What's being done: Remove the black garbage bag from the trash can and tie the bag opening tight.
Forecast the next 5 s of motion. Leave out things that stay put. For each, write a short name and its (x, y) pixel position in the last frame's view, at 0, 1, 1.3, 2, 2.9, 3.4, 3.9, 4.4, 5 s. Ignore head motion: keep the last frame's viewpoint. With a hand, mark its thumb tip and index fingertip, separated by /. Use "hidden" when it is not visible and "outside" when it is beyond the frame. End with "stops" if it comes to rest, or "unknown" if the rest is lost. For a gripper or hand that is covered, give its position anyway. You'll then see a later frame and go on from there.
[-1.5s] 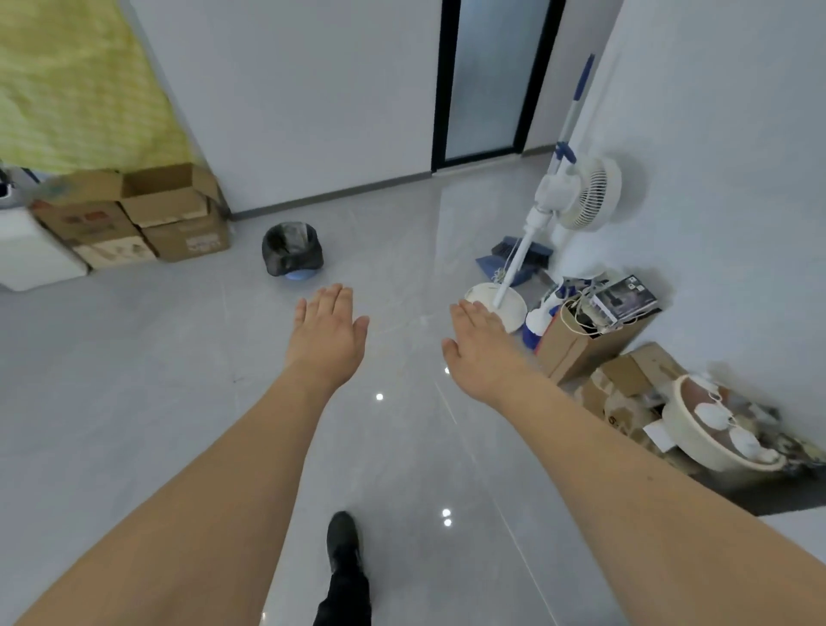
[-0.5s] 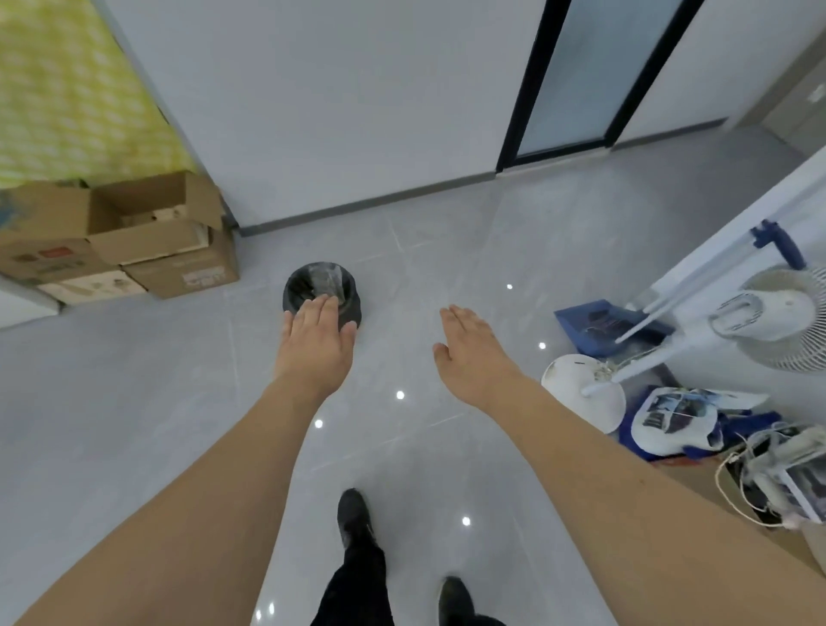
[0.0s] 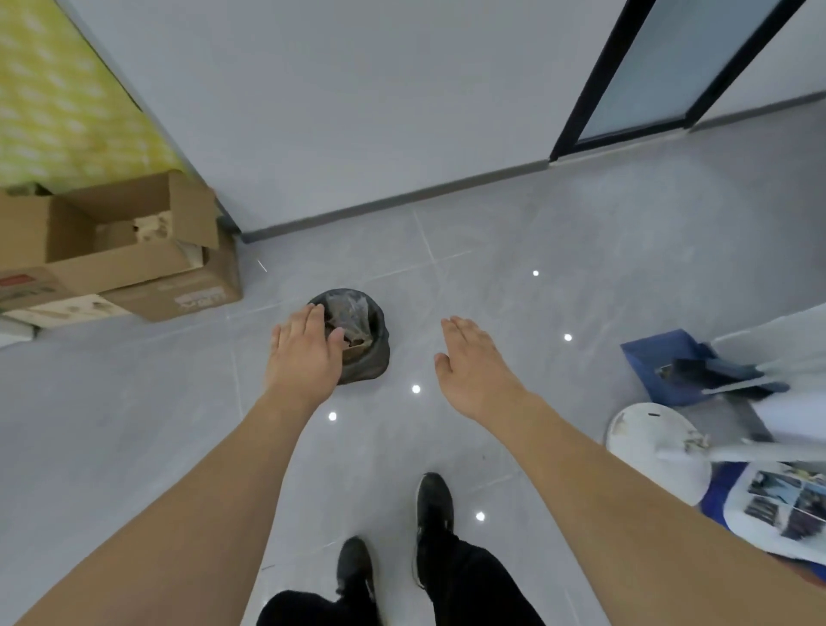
black garbage bag: (352, 334) (345, 336) (341, 339) (342, 331) (352, 337) (357, 335) (346, 326) (397, 314) (463, 349)
left hand: (335, 330)/(316, 311) (297, 367)/(316, 373) (303, 366)/(311, 365) (290, 327)/(292, 331) (315, 328)/(301, 338) (305, 306)/(312, 312) (290, 310)/(294, 318) (359, 297)/(351, 306) (433, 320)/(433, 330)
right hand: (442, 352)/(448, 316) (384, 359)/(372, 364) (379, 358)/(375, 358) (381, 319)/(377, 318) (381, 330)/(388, 336) (387, 311)/(386, 314) (386, 299)/(381, 301) (433, 295)/(425, 309) (479, 318)/(475, 324)

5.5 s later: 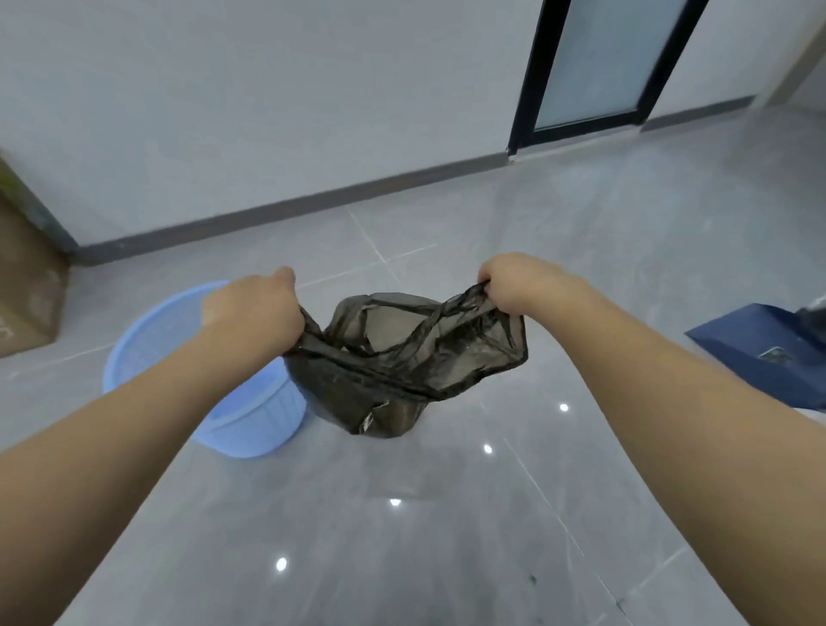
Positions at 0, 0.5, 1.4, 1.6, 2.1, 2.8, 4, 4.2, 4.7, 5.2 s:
black garbage bag: (394, 363) (395, 365) (408, 392) (403, 425) (401, 392) (397, 375) (425, 378) (421, 382) (414, 402) (414, 417)
left hand: (274, 312)/(278, 304) (347, 353)/(350, 317) (327, 378)/(331, 386) (310, 448)/(310, 463) (345, 441)/(328, 442) (331, 370)/(343, 349) (391, 441)/(403, 437) (399, 442)/(401, 445) (375, 367)/(373, 379) (392, 366)/(402, 375)
right hand: (498, 287)/(486, 291) (465, 353)/(468, 315) (491, 321)/(485, 310) (491, 353)/(492, 367) (490, 374)/(494, 372) (473, 385)/(473, 390) (469, 316)/(466, 291) (450, 343)/(442, 309) (429, 367)/(402, 368) (396, 421)/(401, 407)

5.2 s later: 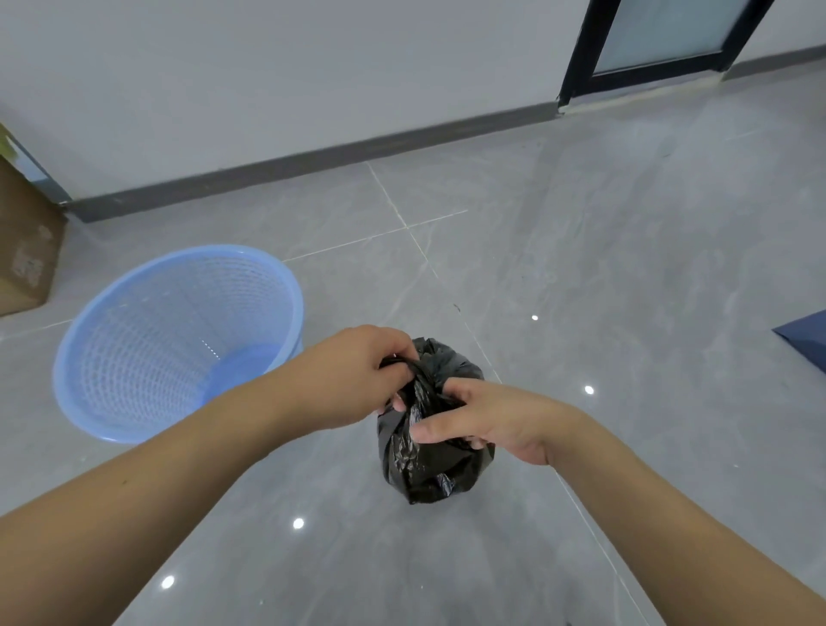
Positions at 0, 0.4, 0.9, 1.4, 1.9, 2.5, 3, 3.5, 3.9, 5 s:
black garbage bag: (434, 439) (425, 449) (427, 440) (427, 451) (439, 452) (435, 447) (445, 439) (432, 432) (440, 422) (433, 427)
left hand: (407, 367)/(420, 381) (401, 362)/(414, 362) (402, 362)/(411, 372) (406, 365)/(414, 374) (410, 406)/(422, 374) (407, 397)/(409, 394) (442, 424)/(436, 423) (365, 382)/(388, 386) (362, 378)/(356, 394) (424, 459)/(423, 476)
right hand: (409, 443)/(417, 422) (445, 416)/(446, 423) (467, 407)/(474, 402) (459, 412)/(454, 390) (460, 416)/(455, 421) (451, 419)/(424, 424) (462, 372)/(440, 407) (483, 354)/(499, 396) (506, 368)/(531, 402) (463, 408)/(441, 411)

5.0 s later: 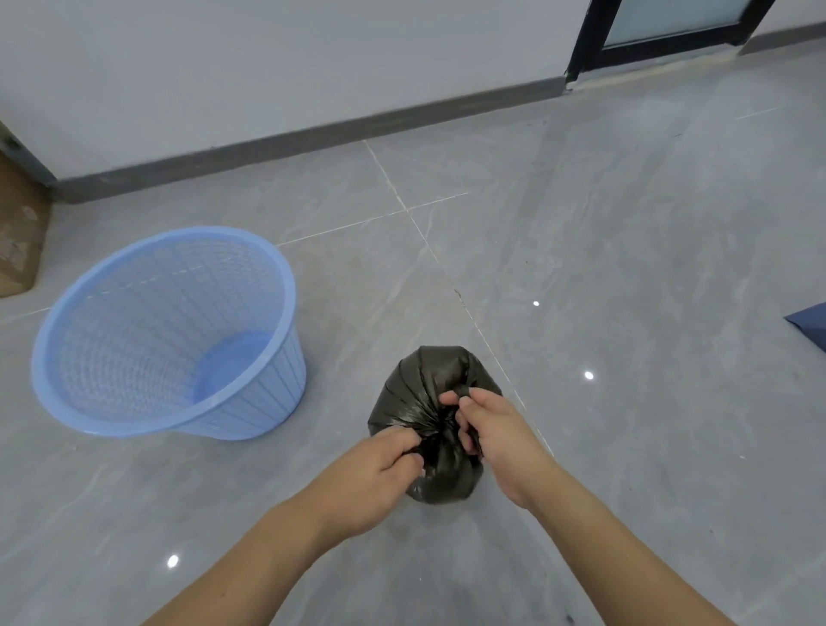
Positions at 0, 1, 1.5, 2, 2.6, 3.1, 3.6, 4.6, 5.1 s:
black garbage bag: (432, 419) (426, 442) (442, 412) (451, 452) (467, 471) (468, 471) (470, 482) (461, 467) (455, 459)
left hand: (422, 453)/(421, 470) (397, 393)/(399, 405) (411, 379)/(431, 376) (424, 395)/(418, 379) (424, 426)/(432, 417) (443, 426)/(448, 434) (442, 421)/(445, 426) (449, 401)/(439, 409) (436, 404)/(431, 413)
right hand: (463, 400)/(440, 402) (452, 417)/(449, 413) (463, 410)/(463, 409) (468, 416)/(461, 409) (467, 421)/(458, 434) (471, 422)/(466, 421) (477, 438)/(470, 454) (481, 399)/(464, 389) (477, 390)/(463, 383)

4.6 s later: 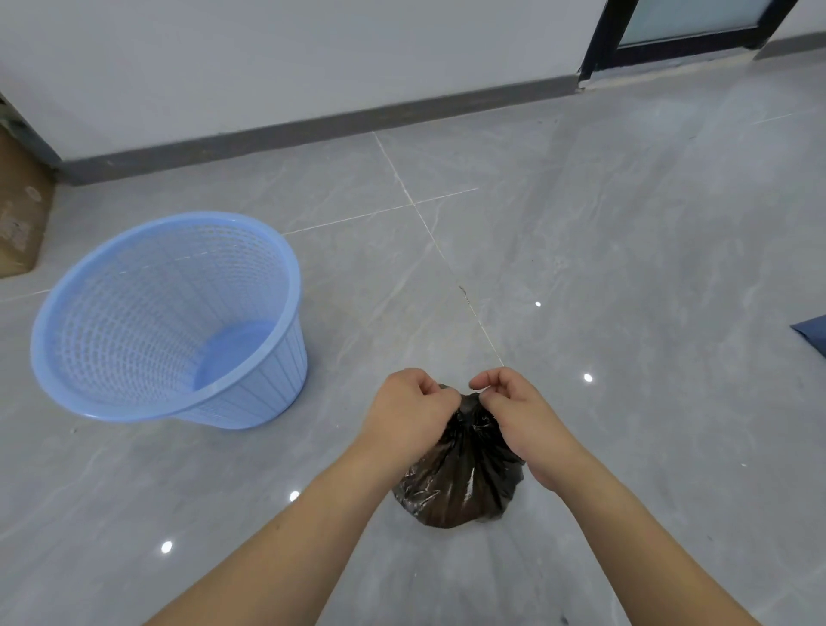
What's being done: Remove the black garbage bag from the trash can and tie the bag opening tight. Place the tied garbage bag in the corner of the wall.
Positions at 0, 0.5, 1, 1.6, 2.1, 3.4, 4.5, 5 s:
black garbage bag: (462, 465) (456, 456) (445, 443) (449, 441) (474, 394) hidden hidden hidden
left hand: (453, 398)/(442, 405) (439, 400)/(434, 408) (383, 411)/(399, 414) (415, 384)/(409, 390) (448, 310)/(459, 337) unknown
right hand: (484, 397)/(467, 386) (481, 387)/(466, 380) (501, 389)/(482, 389) (500, 390)/(490, 394) (533, 341)/(504, 358) unknown

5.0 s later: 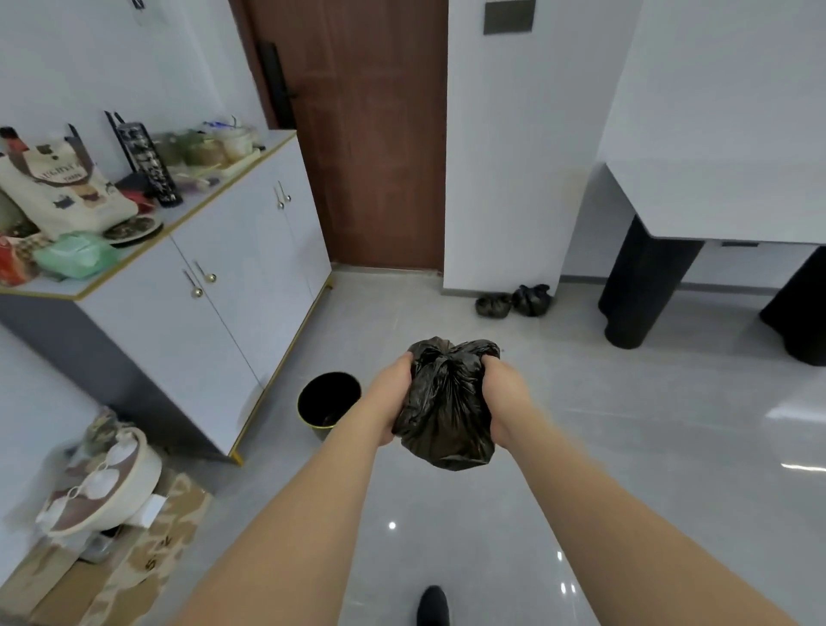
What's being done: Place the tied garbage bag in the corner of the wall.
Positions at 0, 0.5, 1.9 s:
black garbage bag: (448, 403) (454, 243) (457, 295)
left hand: (423, 352)/(442, 372) (435, 217)/(445, 228) (448, 287)/(453, 291)
right hand: (478, 367)/(460, 374) (477, 220)/(467, 227) (467, 284)/(464, 289)

